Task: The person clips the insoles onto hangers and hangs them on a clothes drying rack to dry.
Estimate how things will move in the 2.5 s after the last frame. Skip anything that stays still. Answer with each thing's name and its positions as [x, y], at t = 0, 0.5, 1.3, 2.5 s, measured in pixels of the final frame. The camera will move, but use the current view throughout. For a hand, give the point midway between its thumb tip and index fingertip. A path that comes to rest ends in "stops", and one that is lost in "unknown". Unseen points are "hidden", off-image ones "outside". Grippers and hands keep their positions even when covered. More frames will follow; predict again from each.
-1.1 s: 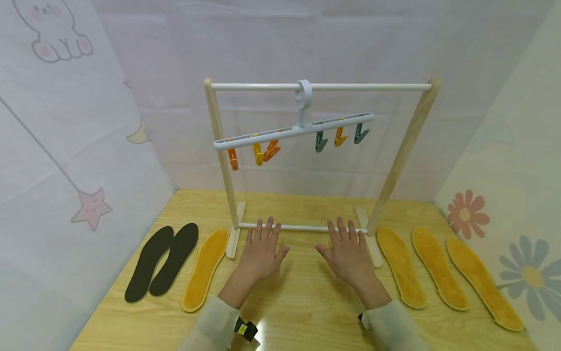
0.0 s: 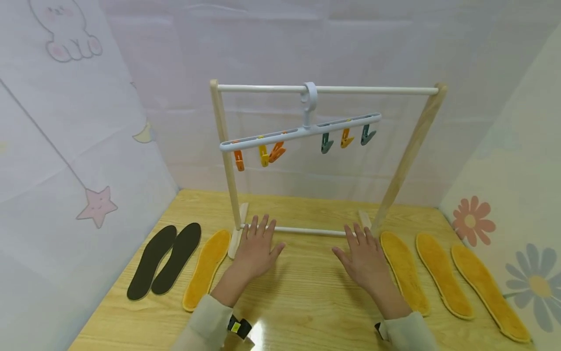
left hand: [285, 232] [275, 224] [257, 198] [239, 153]
right hand: [346, 239] [362, 244] [387, 257] [404, 270]

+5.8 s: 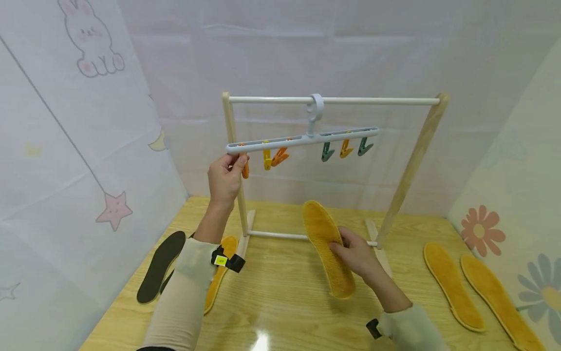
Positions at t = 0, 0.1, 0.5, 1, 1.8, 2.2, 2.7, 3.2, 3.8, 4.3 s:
yellow fleece insole: hidden [324, 247] [310, 242] [293, 235] [274, 224] [268, 220] [264, 219] [268, 223] [264, 217] [263, 214]

